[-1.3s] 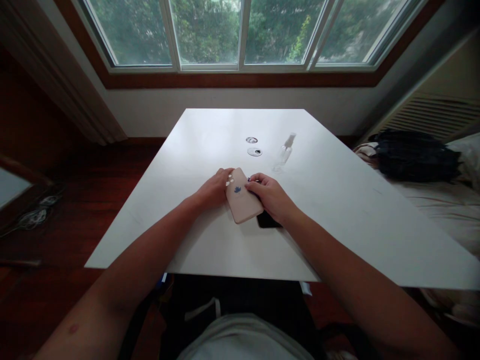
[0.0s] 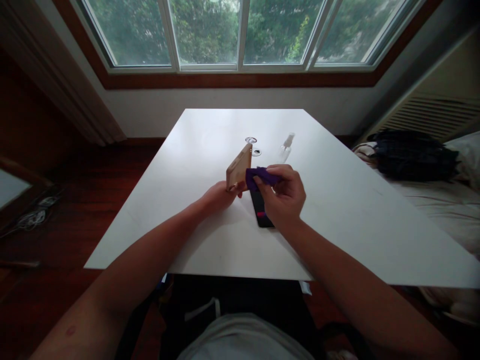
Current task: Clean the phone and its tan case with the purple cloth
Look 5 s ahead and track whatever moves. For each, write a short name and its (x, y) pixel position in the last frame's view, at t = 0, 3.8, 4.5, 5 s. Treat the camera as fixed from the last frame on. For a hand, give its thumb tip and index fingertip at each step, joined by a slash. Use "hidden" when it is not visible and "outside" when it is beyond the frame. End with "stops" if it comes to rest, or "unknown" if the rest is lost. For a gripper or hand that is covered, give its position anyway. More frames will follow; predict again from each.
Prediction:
tan phone case: (239, 168) (248, 180) (239, 207) (232, 211)
purple cloth: (259, 178) (266, 176) (256, 179) (229, 221)
left hand: (242, 183)/(239, 197) (237, 186)/(239, 187) (229, 191)/(236, 186) (230, 195)/(236, 190)
right hand: (256, 180)/(265, 172) (264, 192)/(266, 178) (256, 184)/(250, 176) (230, 228)/(224, 222)

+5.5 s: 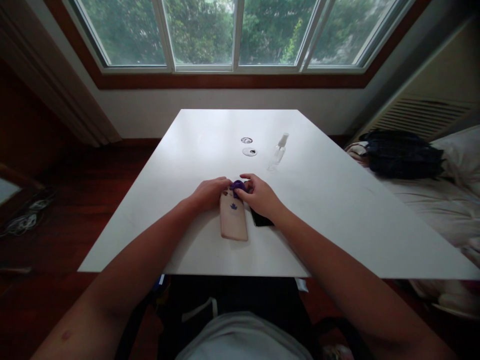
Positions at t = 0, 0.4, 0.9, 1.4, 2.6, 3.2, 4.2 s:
tan phone case: (233, 213) (233, 217) (237, 223) (237, 216) (231, 202) (233, 205) (248, 211)
purple cloth: (239, 187) (236, 193) (236, 207) (236, 197) (239, 186) (243, 183) (249, 178)
left hand: (227, 196)/(230, 192) (231, 199)/(234, 196) (233, 202)/(236, 199) (232, 199)/(235, 194) (233, 185)/(235, 174) (237, 186)/(226, 179) (237, 191)/(234, 184)
right hand: (237, 191)/(238, 179) (234, 199)/(230, 194) (235, 211)/(227, 207) (237, 203)/(230, 197) (238, 190)/(233, 181) (240, 186)/(237, 179) (244, 180)/(243, 175)

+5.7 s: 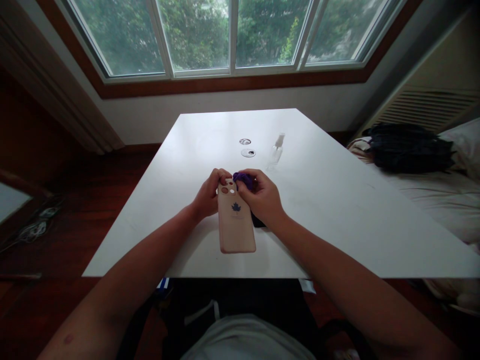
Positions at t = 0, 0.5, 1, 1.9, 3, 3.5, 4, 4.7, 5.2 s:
purple cloth: (244, 180) (242, 182) (242, 184) (240, 197) (242, 190) (247, 177) (244, 179) (244, 188) (243, 192)
right hand: (238, 184)/(239, 174) (238, 186)/(236, 177) (239, 188)/(236, 178) (236, 200)/(228, 194) (237, 195)/(232, 188) (243, 180)/(241, 174) (241, 183)/(238, 176) (239, 191)/(234, 186) (239, 195)/(234, 191)

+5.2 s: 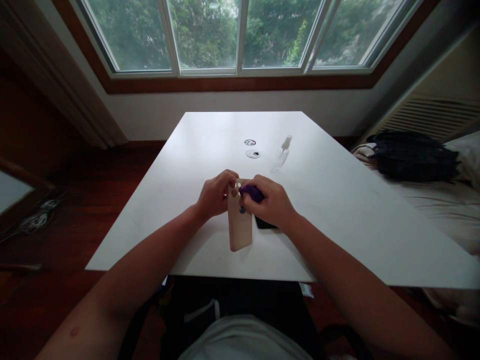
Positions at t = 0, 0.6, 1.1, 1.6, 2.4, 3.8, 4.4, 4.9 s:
tan phone case: (239, 215) (239, 215) (241, 211) (241, 214) (226, 197) (237, 186) (242, 182) (237, 176)
purple cloth: (251, 193) (245, 204) (248, 195) (254, 183) (246, 187) (251, 179) (268, 170) (255, 178)
left hand: (237, 191)/(233, 188) (235, 191)/(233, 188) (233, 189)/(231, 185) (236, 190)/(233, 188) (226, 176)/(217, 174) (250, 194)/(234, 165) (249, 204)/(241, 163) (244, 193)/(236, 157)
right hand: (246, 196)/(242, 192) (239, 207)/(234, 200) (240, 198)/(236, 191) (246, 184)/(246, 180) (240, 190)/(239, 183) (247, 181)/(246, 173) (260, 170)/(264, 164) (249, 178)/(253, 172)

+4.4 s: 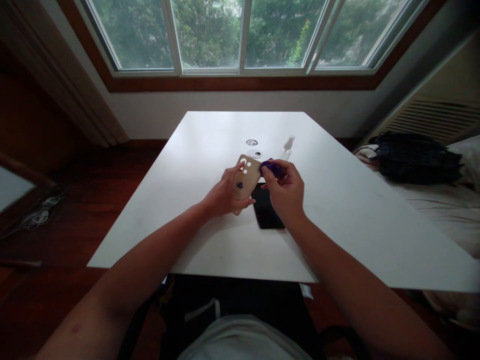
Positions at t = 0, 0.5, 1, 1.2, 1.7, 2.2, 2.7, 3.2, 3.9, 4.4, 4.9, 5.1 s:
tan phone case: (245, 182) (240, 175) (244, 177) (242, 177) (241, 177) (239, 183) (248, 158) (230, 166) (237, 174) (241, 178) (246, 175) (242, 175)
purple cloth: (271, 170) (259, 178) (270, 172) (266, 174) (268, 172) (265, 173) (278, 166) (258, 180) (257, 182) (257, 179) (275, 168) (265, 174)
left hand: (252, 203)/(244, 162) (246, 193)/(239, 157) (247, 197)/(248, 161) (245, 196)/(245, 160) (239, 193)/(241, 157) (233, 197)/(251, 165) (236, 176)/(219, 158) (233, 168)/(236, 169) (232, 168)/(237, 169) (238, 171)/(242, 169) (235, 174)/(242, 164) (231, 173)/(242, 165)
right hand: (263, 170)/(268, 164) (252, 177)/(257, 172) (263, 169)/(273, 167) (258, 172)/(269, 168) (260, 172)/(268, 167) (256, 174)/(263, 168) (274, 164)/(286, 163) (254, 173)/(264, 172) (253, 175)/(256, 173) (254, 175)/(260, 172) (268, 172)/(279, 167) (257, 181)/(267, 174)

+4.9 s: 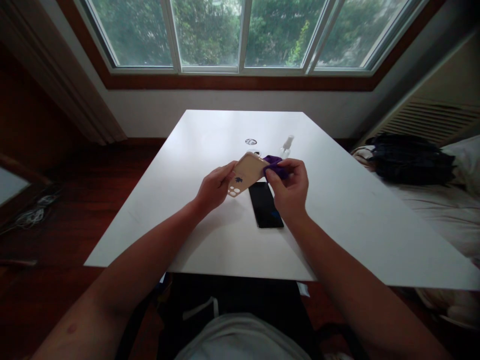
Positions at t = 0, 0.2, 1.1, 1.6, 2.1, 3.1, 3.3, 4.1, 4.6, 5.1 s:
tan phone case: (245, 174) (241, 174) (243, 164) (227, 162) (235, 164) (254, 184) (252, 182) (241, 173) (231, 166) (228, 175)
purple cloth: (275, 167) (264, 173) (271, 173) (257, 179) (252, 184) (275, 173) (273, 174) (253, 189) (255, 182) (260, 176)
left hand: (234, 173)/(241, 163) (230, 172)/(241, 164) (235, 168)/(232, 168) (234, 167)/(228, 163) (231, 165)/(235, 159) (251, 184)/(254, 178) (247, 180)/(250, 175) (241, 174)/(236, 166) (249, 181)/(231, 156) (215, 156)/(239, 167)
right hand: (267, 171)/(278, 166) (256, 180)/(266, 173) (262, 169)/(275, 168) (251, 173)/(259, 172) (245, 178)/(251, 176) (273, 165)/(279, 164) (269, 166)/(275, 165) (244, 188)/(251, 185) (249, 187)/(247, 174) (253, 179)/(261, 165)

